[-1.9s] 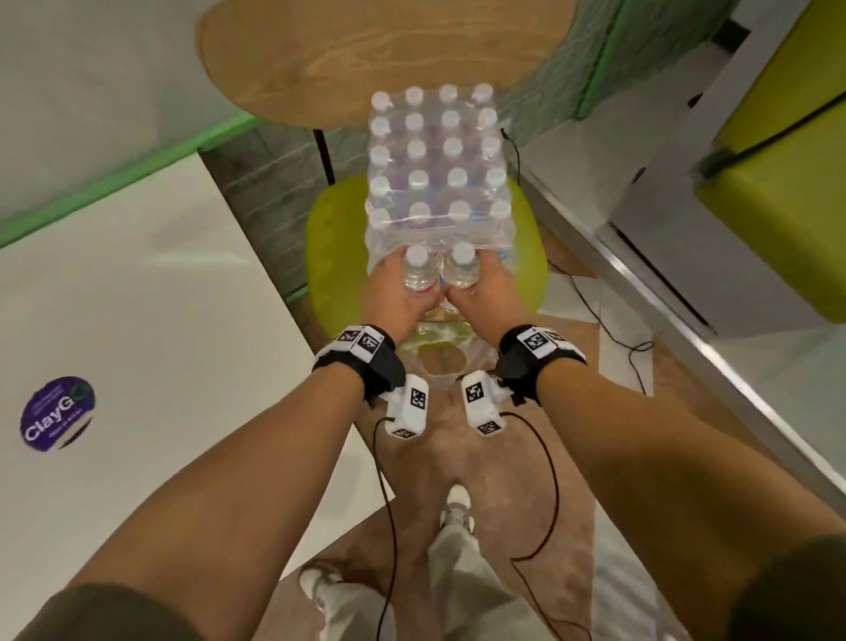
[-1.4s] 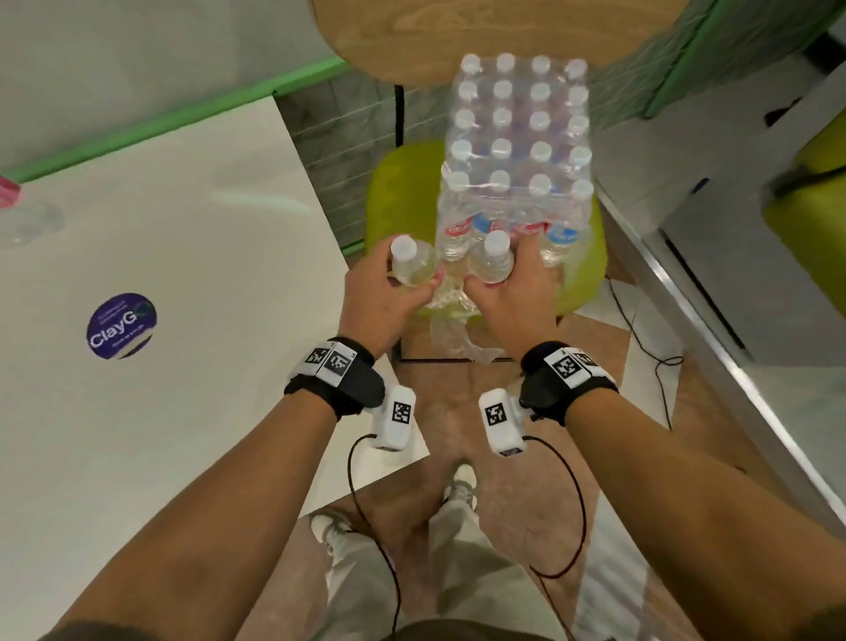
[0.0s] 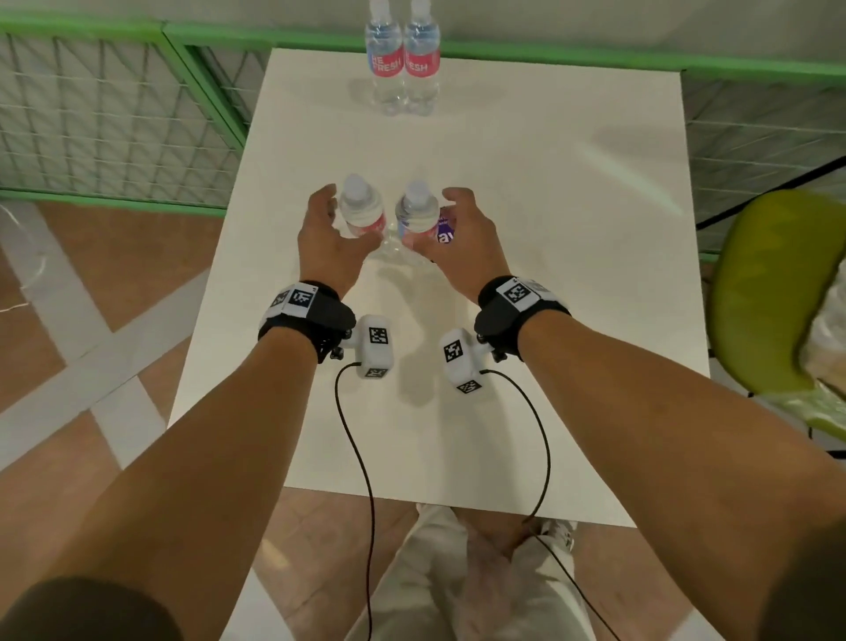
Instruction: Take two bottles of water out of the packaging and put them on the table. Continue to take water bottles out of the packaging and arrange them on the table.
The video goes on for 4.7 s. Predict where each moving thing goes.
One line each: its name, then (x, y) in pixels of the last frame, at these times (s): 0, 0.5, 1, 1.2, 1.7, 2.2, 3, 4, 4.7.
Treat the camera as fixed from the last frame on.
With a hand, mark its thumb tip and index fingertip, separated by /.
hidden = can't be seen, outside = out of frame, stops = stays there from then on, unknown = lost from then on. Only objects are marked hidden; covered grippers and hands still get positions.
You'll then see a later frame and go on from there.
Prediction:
small water bottle: outside outside outside outside outside outside (405, 298) (343, 250) (343, 250)
small water bottle: outside outside outside outside outside outside (503, 287) (416, 261) (416, 261)
left hand: (379, 232)/(338, 194) (649, 329)/(639, 324) outside outside outside outside (447, 309)/(402, 289) (408, 314)/(388, 323) outside
right hand: (406, 235)/(445, 196) (714, 319)/(708, 332) outside outside outside outside (505, 319)/(517, 277) (533, 285)/(544, 293) outside

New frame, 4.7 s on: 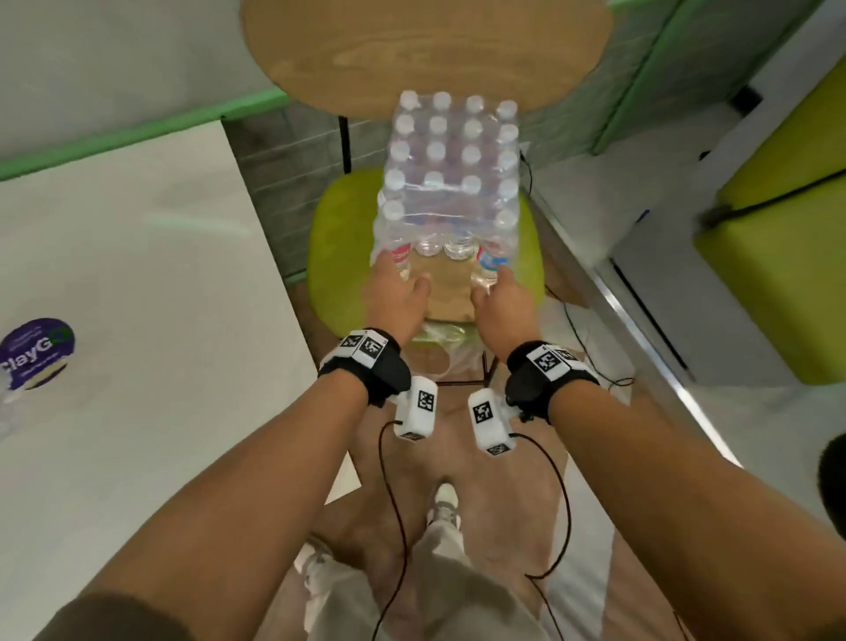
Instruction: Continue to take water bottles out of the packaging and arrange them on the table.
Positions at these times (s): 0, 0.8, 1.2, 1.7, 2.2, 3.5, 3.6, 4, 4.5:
small water bottle: (395, 243) (414, 249) (363, 283) (16, 456) outside hidden hidden hidden hidden
small water bottle: (496, 251) (489, 244) (440, 289) (124, 383) outside hidden hidden hidden hidden
small water bottle: (432, 201) (432, 201) (432, 201) (432, 201) (432, 201) (432, 201) (438, 212) (443, 215) (434, 243)
left hand: (426, 275)/(403, 257) (433, 261)/(405, 241) (385, 288)/(350, 257) (58, 441)/(12, 443) outside (444, 267)/(439, 234) (451, 250)/(442, 223) (452, 226)/(429, 232) (443, 261)/(429, 237)
right hand: (479, 288)/(495, 272) (470, 249)/(492, 255) (428, 292)/(440, 286) (122, 404)/(145, 364) outside (454, 259)/(461, 235) (458, 254)/(467, 223) (456, 229)/(468, 219) (464, 230)/(463, 241)

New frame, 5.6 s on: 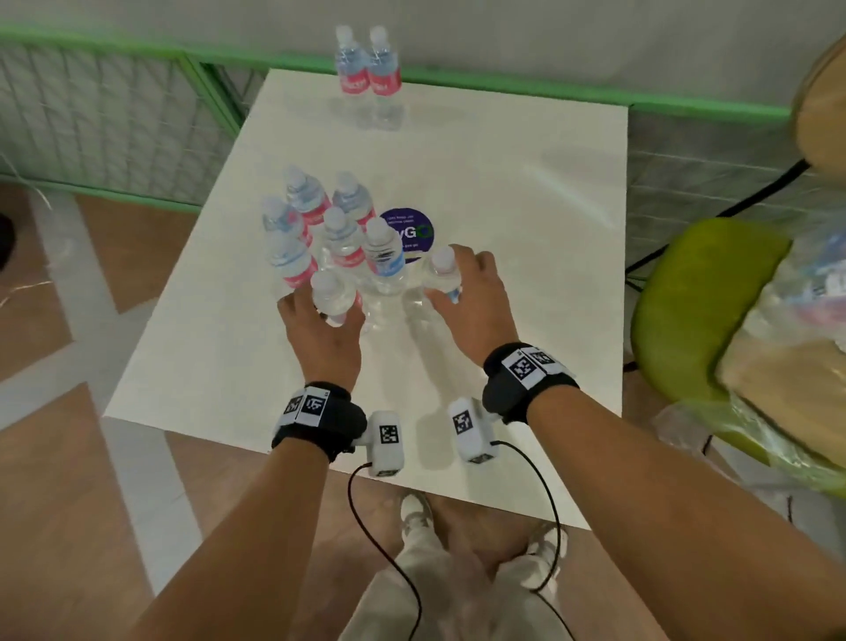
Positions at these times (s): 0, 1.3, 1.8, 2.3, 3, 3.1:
small water bottle: (334, 296) hidden hidden hidden (336, 279) (336, 279)
small water bottle: (444, 274) hidden hidden hidden (421, 263) (421, 263)
small water bottle: outside outside (828, 307) outside (463, 346) (402, 343)
small water bottle: outside outside outside outside (559, 348) (499, 344)
left hand: (362, 302)/(325, 285) (845, 409)/(835, 371) (794, 360)/(779, 354) outside (489, 356)/(449, 324) (431, 354)/(389, 329)
right hand: (430, 290)/(447, 253) outside outside outside (546, 368)/(564, 341) (486, 365)/(504, 333)

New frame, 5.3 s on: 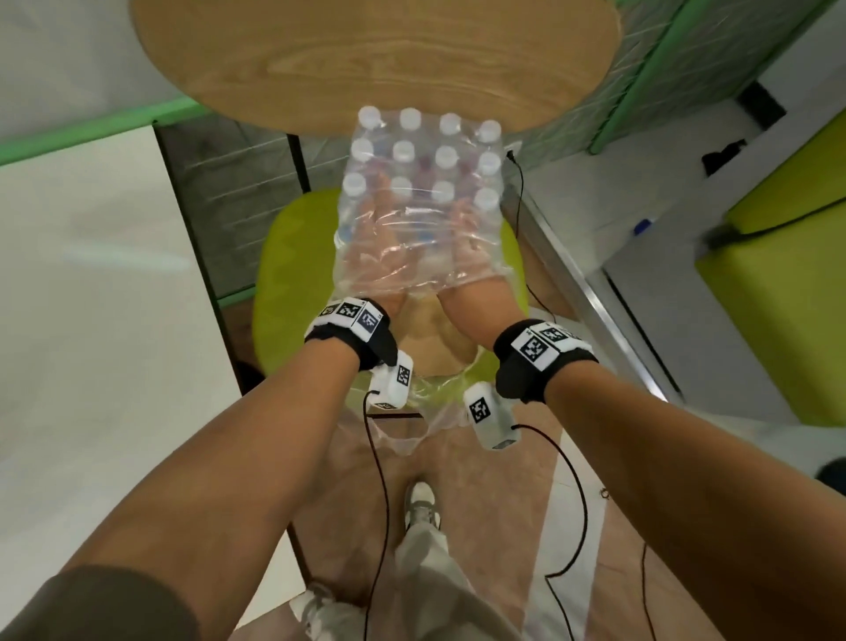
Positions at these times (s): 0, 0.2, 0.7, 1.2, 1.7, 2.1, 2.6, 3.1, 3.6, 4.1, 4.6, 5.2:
small water bottle: (400, 218) (402, 241) (395, 310) (122, 478) outside outside stops
small water bottle: (440, 221) (436, 220) (424, 234) (266, 372) outside outside stops
small water bottle: (353, 204) (353, 204) (353, 204) (353, 204) (353, 204) (353, 204) (353, 204) (353, 204) (363, 213) (383, 225) (363, 345) outside
small water bottle: (485, 217) (485, 217) (485, 217) (485, 217) (485, 217) (485, 217) (485, 217) (485, 217) (471, 229) (463, 222) (417, 293) (21, 550)
left hand: (382, 352)/(407, 284) (403, 302)/(396, 287) (409, 317)/(393, 338) (145, 489)/(78, 467) outside outside outside (359, 395)/(370, 391) (374, 348)/(381, 301) (364, 365)/(382, 308) (386, 359)/(359, 331) outside
right hand: (456, 309)/(447, 315) (444, 265)/(438, 279) (459, 345)/(460, 333) (231, 404)/(259, 367) outside outside outside/(7, 520) (392, 346)/(394, 357) (466, 309)/(455, 304) (478, 327)/(460, 285) (393, 338)/(412, 322) (44, 562)/(75, 527)

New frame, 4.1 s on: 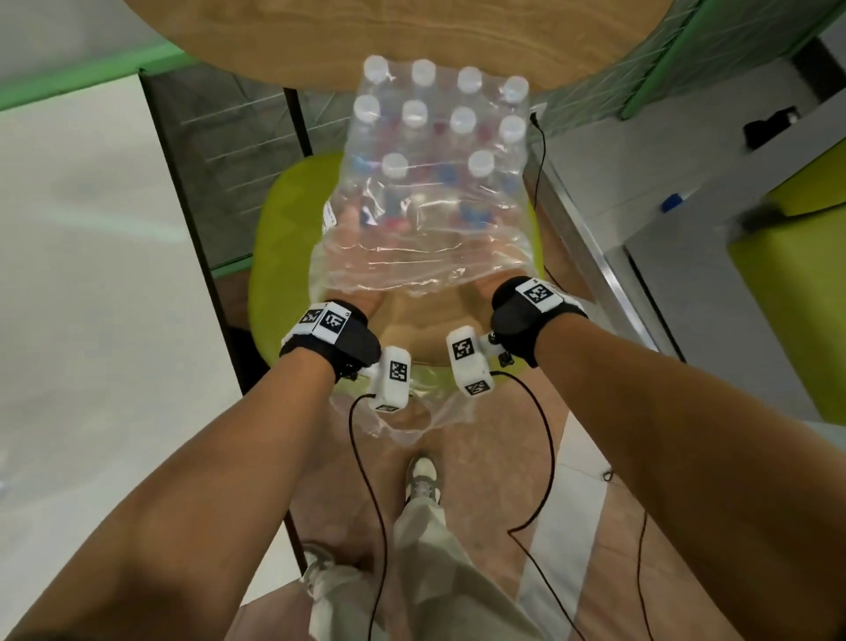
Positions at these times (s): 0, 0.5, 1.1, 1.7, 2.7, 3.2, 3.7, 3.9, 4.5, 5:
small water bottle: (389, 198) (365, 332) outside outside hidden hidden hidden hidden hidden outside
small water bottle: (478, 197) (425, 275) (25, 520) outside hidden hidden hidden hidden hidden outside
small water bottle: (414, 128) (414, 128) (414, 128) (414, 128) (414, 128) (413, 143) (416, 187) (412, 186) (393, 242) (219, 443)
small water bottle: (461, 133) (461, 133) (461, 133) (461, 133) (461, 133) (461, 150) (456, 149) (450, 152) (432, 213) (332, 388)
left hand: (364, 353)/(386, 289) (387, 352)/(358, 318) outside outside (411, 328)/(408, 313) (423, 240)/(413, 217) (396, 289)/(395, 258) (393, 330)/(403, 266) (383, 289)/(384, 271) (254, 450)/(214, 403)
right hand: (489, 314)/(472, 267) (396, 325)/(418, 308) (27, 550)/(60, 514) outside (431, 297)/(434, 327) (476, 232)/(466, 238) (506, 295)/(469, 244) (488, 282)/(466, 237) (485, 324)/(460, 271) (297, 407)/(326, 367)

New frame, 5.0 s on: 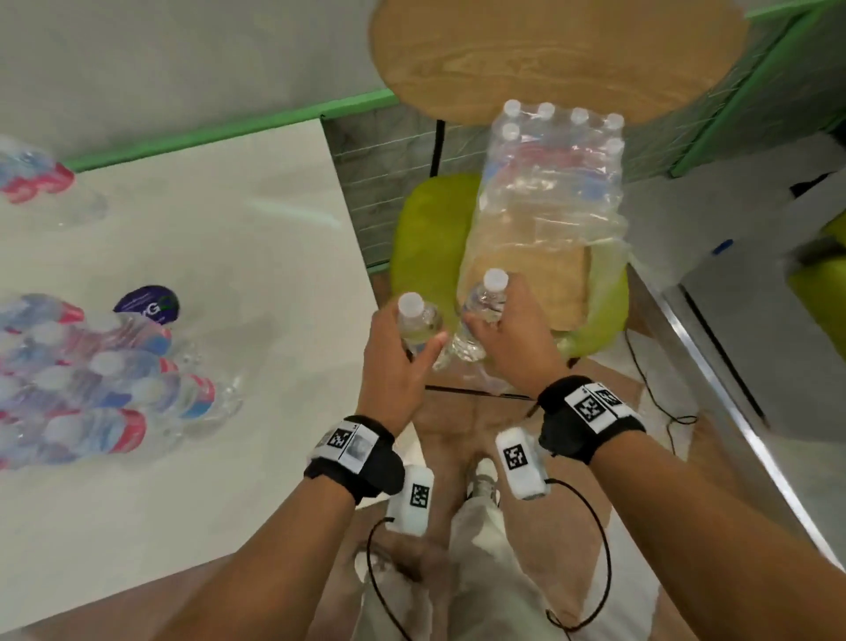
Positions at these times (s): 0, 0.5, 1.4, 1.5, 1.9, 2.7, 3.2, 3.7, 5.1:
small water bottle: (419, 326) (194, 453) (163, 440) (160, 438) (148, 433) stops
small water bottle: (481, 313) (265, 375) (223, 358) stops
small water bottle: (504, 151) (504, 151) (504, 151) (504, 151) (504, 151) (504, 151) (512, 172) (520, 192) (211, 424)
small water bottle: (608, 165) (608, 165) (608, 165) (608, 165) (608, 165) (608, 165) (599, 174) (586, 180) (274, 365)
left hand: (442, 334)/(414, 302) (236, 440)/(191, 420) (138, 419)/(82, 414) (108, 411)/(59, 407) (336, 327)/(342, 331) (517, 269)/(513, 233) unknown
right hand: (466, 314)/(487, 289) (255, 397)/(261, 351) (203, 384)/(238, 315) (209, 369)/(245, 315) (393, 299)/(405, 326) (578, 243)/(565, 248) (586, 251)/(578, 235) (575, 238)/(578, 227) (263, 389)/(275, 361)

